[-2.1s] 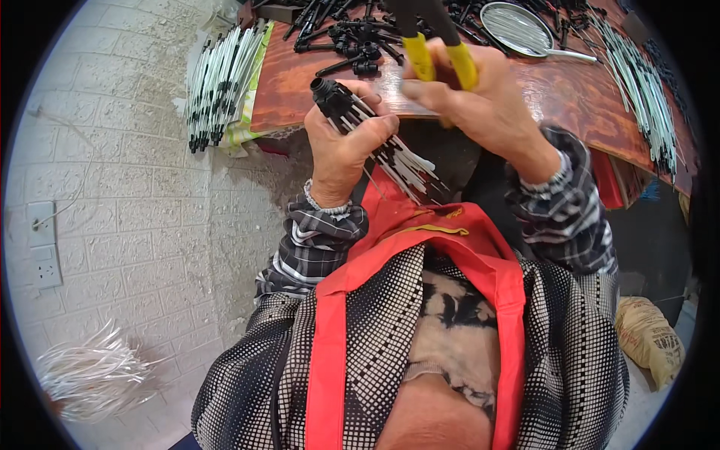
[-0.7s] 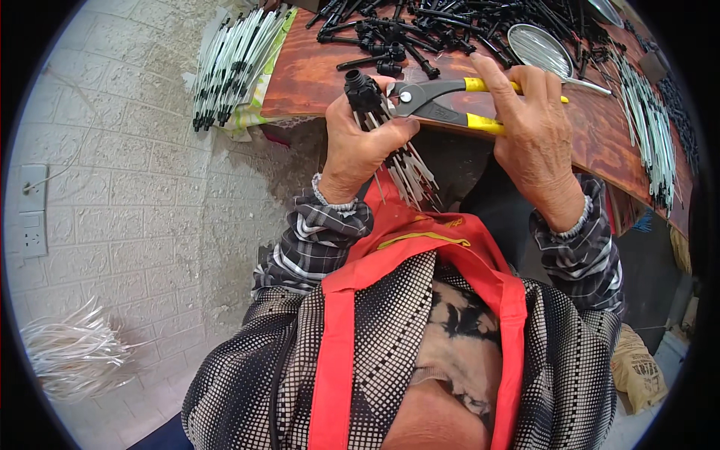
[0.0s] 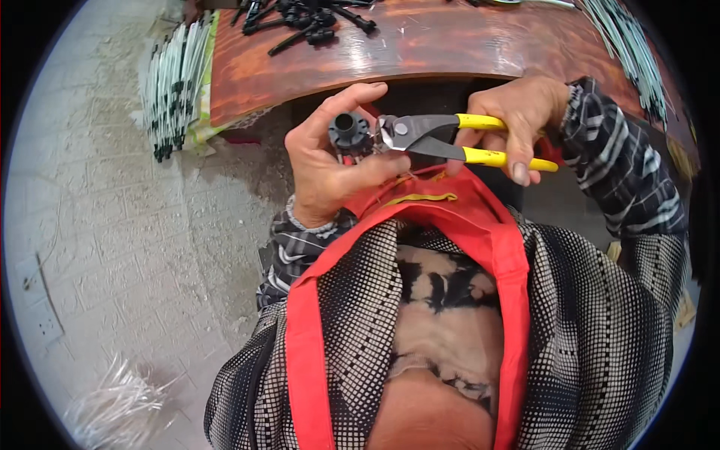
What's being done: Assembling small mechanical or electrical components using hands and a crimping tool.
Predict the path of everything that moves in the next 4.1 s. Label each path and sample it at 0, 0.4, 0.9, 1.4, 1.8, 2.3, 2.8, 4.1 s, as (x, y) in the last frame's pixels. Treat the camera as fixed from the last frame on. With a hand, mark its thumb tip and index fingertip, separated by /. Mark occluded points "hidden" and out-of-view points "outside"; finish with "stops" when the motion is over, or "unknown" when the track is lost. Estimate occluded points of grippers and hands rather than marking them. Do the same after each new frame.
yellow-handled pliers: (461, 137) (453, 115) (458, 120) (454, 83) (466, 131) (461, 106) (461, 96) (467, 110)
white and black umbrella rib assembly: (360, 146) (363, 145) (361, 140) (366, 134) (368, 137) (366, 135) (374, 137) (378, 143)
left hand: (401, 153)/(378, 95) (397, 156)/(372, 93) (396, 149)/(370, 88) (397, 132)/(368, 81) (401, 143)/(375, 83) (393, 133)/(364, 73) (396, 136)/(378, 84) (328, 146)/(387, 89)
right hand: (519, 190)/(461, 166) (509, 158)/(450, 96) (512, 159)/(464, 107) (504, 89)/(462, 24) (522, 188)/(471, 155) (506, 143)/(471, 70) (519, 130)/(481, 69) (530, 137)/(481, 86)

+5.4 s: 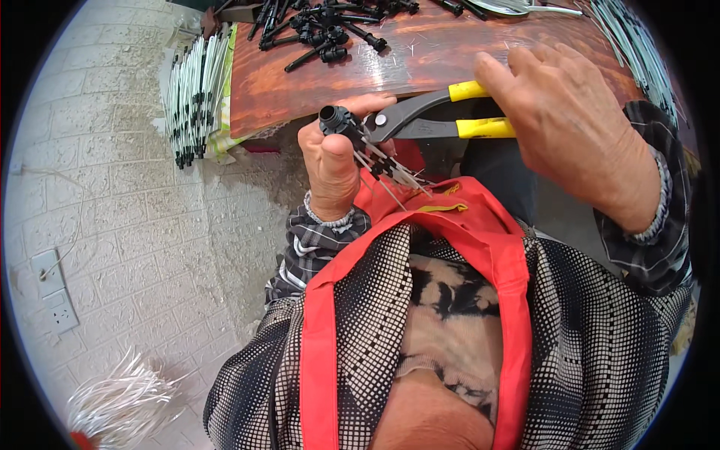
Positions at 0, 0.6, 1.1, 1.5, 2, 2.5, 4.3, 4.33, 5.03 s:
yellow-handled pliers: (454, 110) (440, 96) (429, 86) (462, 46) (467, 28) (461, 26) stops
white and black umbrella rib assembly: (374, 155) (348, 145) (346, 143) (341, 146) (324, 135) (292, 106) (374, 140) (373, 140) (408, 148)
left hand: (326, 153)/(381, 106) (266, 132)/(347, 81) (259, 136)/(349, 79) (237, 144)/(337, 80) (209, 141)/(302, 77) (101, 172)/(139, 104) (375, 163)/(375, 139) (376, 164)/(373, 140) (403, 178)/(394, 158)

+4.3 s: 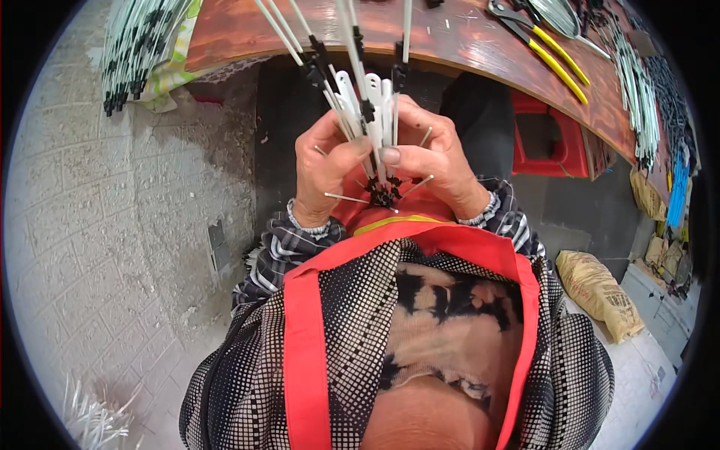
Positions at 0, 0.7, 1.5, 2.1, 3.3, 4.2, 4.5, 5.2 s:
white and black umbrella rib assembly: (368, 112) (414, 134) (389, 139) (379, 151) (387, 143) (389, 132) (393, 131) (398, 149)
left hand: (365, 143)/(365, 112) (401, 168)/(391, 141) (374, 158)/(373, 144) (362, 158)/(367, 140) (369, 143)/(370, 134) (357, 122)/(368, 126) (367, 132)/(370, 130) (296, 56)/(292, 41)
right hand: (392, 152)/(370, 113) (418, 165)/(398, 134) (411, 164)/(399, 151) (394, 165)/(390, 157) (391, 152)/(388, 141) (394, 146)/(391, 132) (397, 154)/(389, 140) (400, 172)/(386, 160)

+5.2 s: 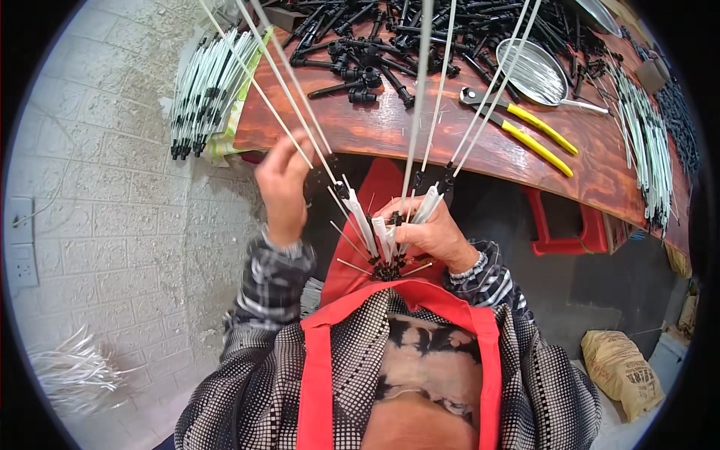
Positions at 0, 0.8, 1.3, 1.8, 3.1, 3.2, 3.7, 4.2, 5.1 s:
white and black umbrella rib assembly: (388, 219) (384, 220) (376, 238) (381, 235) (383, 237) (384, 234) (383, 238) (380, 238) (379, 225)
black plastic umbrella runner: hidden (296, 134) (366, 212) (373, 211) (371, 218) (372, 218) (371, 221) (371, 221) (368, 213)
left hand: (315, 149)/(315, 136) (293, 150)/(294, 131) (355, 218)/(370, 206) (362, 222)/(373, 206) (363, 225)/(378, 214) (370, 233)/(382, 219) (359, 222)/(376, 210) (356, 215)/(372, 217) (368, 223)/(366, 204)

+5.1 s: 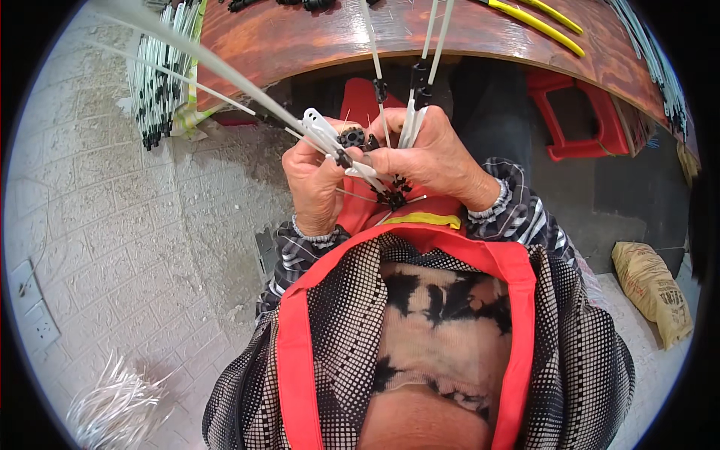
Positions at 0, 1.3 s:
white and black umbrella rib assembly: (369, 150) (362, 164)
black plastic umbrella runner: (352, 138) (351, 155)
left hand: (354, 151)/(348, 129) (356, 169)/(353, 143)
right hand: (365, 163)/(370, 152) (376, 170)/(384, 158)

